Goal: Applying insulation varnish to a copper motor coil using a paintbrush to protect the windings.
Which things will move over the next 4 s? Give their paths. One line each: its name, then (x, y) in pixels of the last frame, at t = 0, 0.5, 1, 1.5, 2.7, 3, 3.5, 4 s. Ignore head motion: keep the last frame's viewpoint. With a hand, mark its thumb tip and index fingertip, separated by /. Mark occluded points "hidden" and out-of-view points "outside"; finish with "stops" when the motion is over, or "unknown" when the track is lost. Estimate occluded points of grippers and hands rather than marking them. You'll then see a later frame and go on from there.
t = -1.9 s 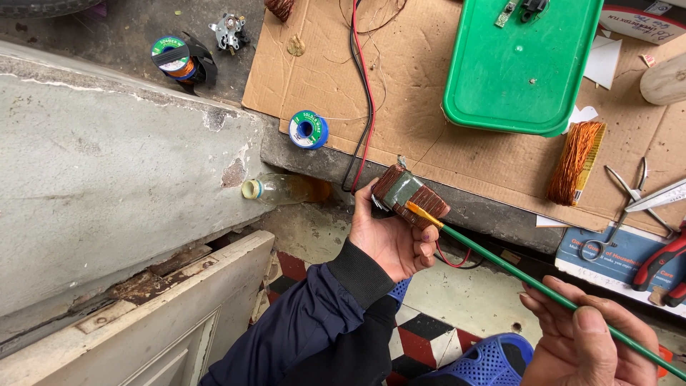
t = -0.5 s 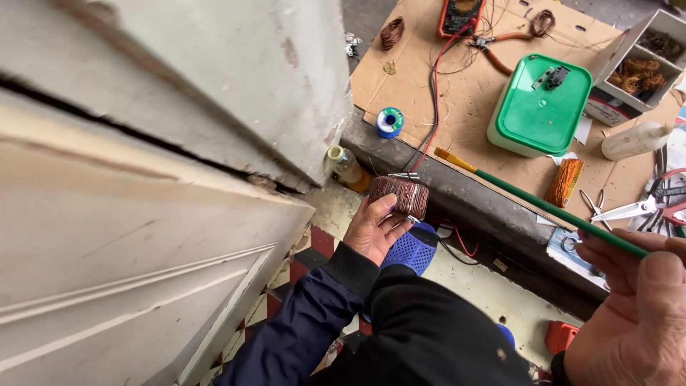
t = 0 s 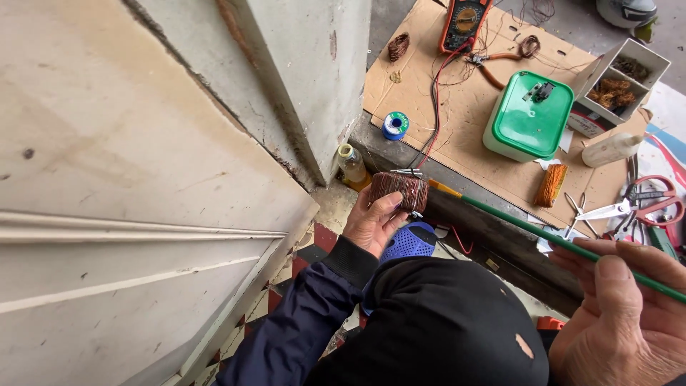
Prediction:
copper motor coil: (399, 192) (378, 220) (356, 241) (356, 243) (353, 222) (345, 213) (344, 204) (374, 192)
green-handled paintbrush: (560, 241) (480, 151) (368, 130) (359, 150) (378, 142) (387, 141) (397, 133) (499, 141)
left hand: (392, 202)/(386, 183) (372, 225)/(374, 218) (351, 246)/(352, 241) (350, 248)/(354, 242) (360, 225)/(343, 215) (348, 214)/(335, 207) (351, 210)/(335, 196) (375, 210)/(366, 180)
right hand: (620, 265)/(637, 249) (465, 156)/(480, 143) (368, 135)/(369, 125) (352, 156)/(366, 159) (377, 140)/(375, 139) (387, 139)/(384, 138) (397, 127)/(397, 130) (549, 144)/(531, 149)

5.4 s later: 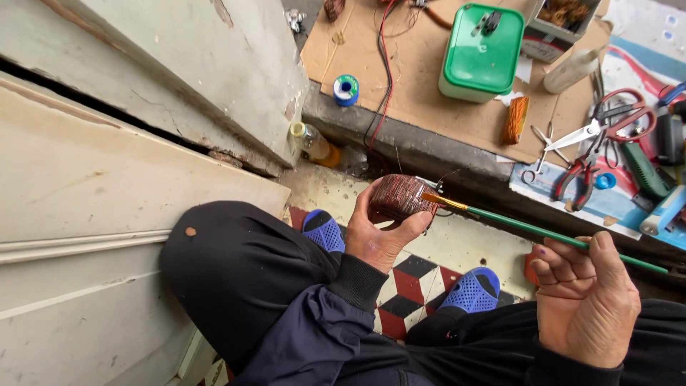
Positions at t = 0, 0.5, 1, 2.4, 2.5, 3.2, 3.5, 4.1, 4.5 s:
copper motor coil: (404, 198) (411, 204) (417, 205) (407, 203) (407, 204) (409, 205) (409, 205) (415, 209) (411, 205)
left hand: (422, 221)/(390, 182) (422, 224)/(399, 185) (411, 220)/(407, 194) (420, 230)/(387, 181) (421, 232)/(388, 180) (423, 232)/(393, 183) (423, 231)/(393, 184) (422, 232)/(403, 189) (427, 231)/(396, 183)
right hand: (609, 240)/(589, 244) (611, 240)/(589, 241) (615, 245)/(596, 244) (602, 248)/(583, 248) (599, 247)/(581, 247) (583, 245)/(573, 246) (591, 245)/(575, 245) stops

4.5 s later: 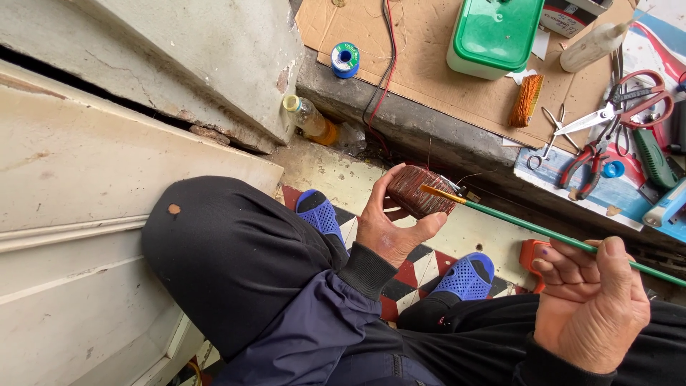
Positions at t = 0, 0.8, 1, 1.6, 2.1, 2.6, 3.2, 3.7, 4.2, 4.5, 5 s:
copper motor coil: (421, 192) (419, 191) (417, 191) (417, 191) (417, 192) (423, 195) (430, 199) stops
green-handled paintbrush: (555, 235) (553, 236) (553, 237) (550, 239) (549, 238) (565, 234) (575, 242) (582, 246) (587, 250) (584, 254) (580, 256)
left hand: (437, 221)/(406, 167) (437, 220)/(400, 164) (435, 219)/(397, 163) (434, 219)/(396, 163) (434, 220)/(398, 164) (438, 224)/(407, 168) (440, 229)/(420, 175) (439, 222)/(418, 178) (435, 218)/(427, 179) stops
right hand: (618, 245)/(600, 246) (612, 245)/(598, 247) (622, 247)/(600, 249) (616, 248)/(608, 250) (610, 247)/(603, 251) (644, 251)/(621, 250) (652, 261)/(632, 260) (660, 267)/(639, 267) (666, 272)/(647, 271) (655, 274)/(645, 275) (645, 270)/(633, 270)

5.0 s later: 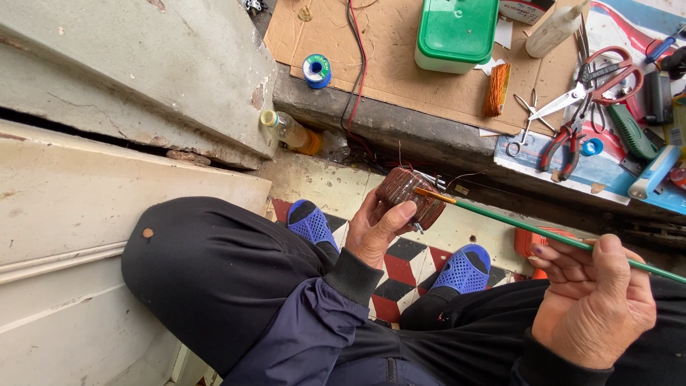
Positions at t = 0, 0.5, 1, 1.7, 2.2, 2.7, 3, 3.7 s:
green-handled paintbrush: (553, 236) (553, 236) (556, 239) (553, 246) (551, 253) (552, 258) stops
left hand: (405, 211)/(400, 180) (394, 208)/(402, 181) (393, 209)/(399, 178) (393, 206)/(398, 178) stops
right hand: (614, 243)/(604, 244) (611, 244)/(605, 244) (616, 249)/(610, 247) (599, 255)/(606, 243) (601, 270)/(615, 253) (598, 282)/(620, 256) (588, 284)/(607, 261) (592, 284)/(612, 263)

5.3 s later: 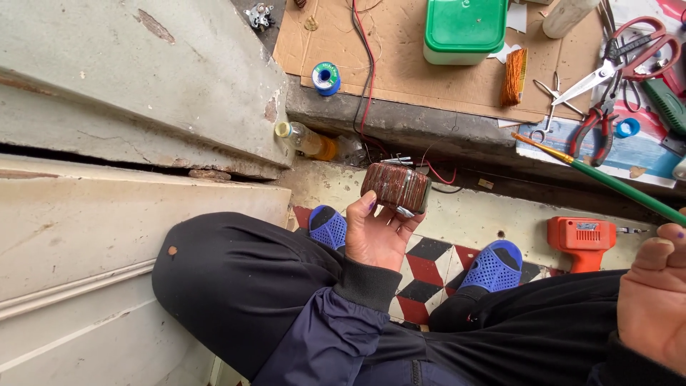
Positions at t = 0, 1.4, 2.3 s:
green-handled paintbrush: (616, 186) (597, 204) (586, 205)
left hand: (369, 200)/(382, 185) (396, 214)/(382, 176) (366, 192)/(409, 184)

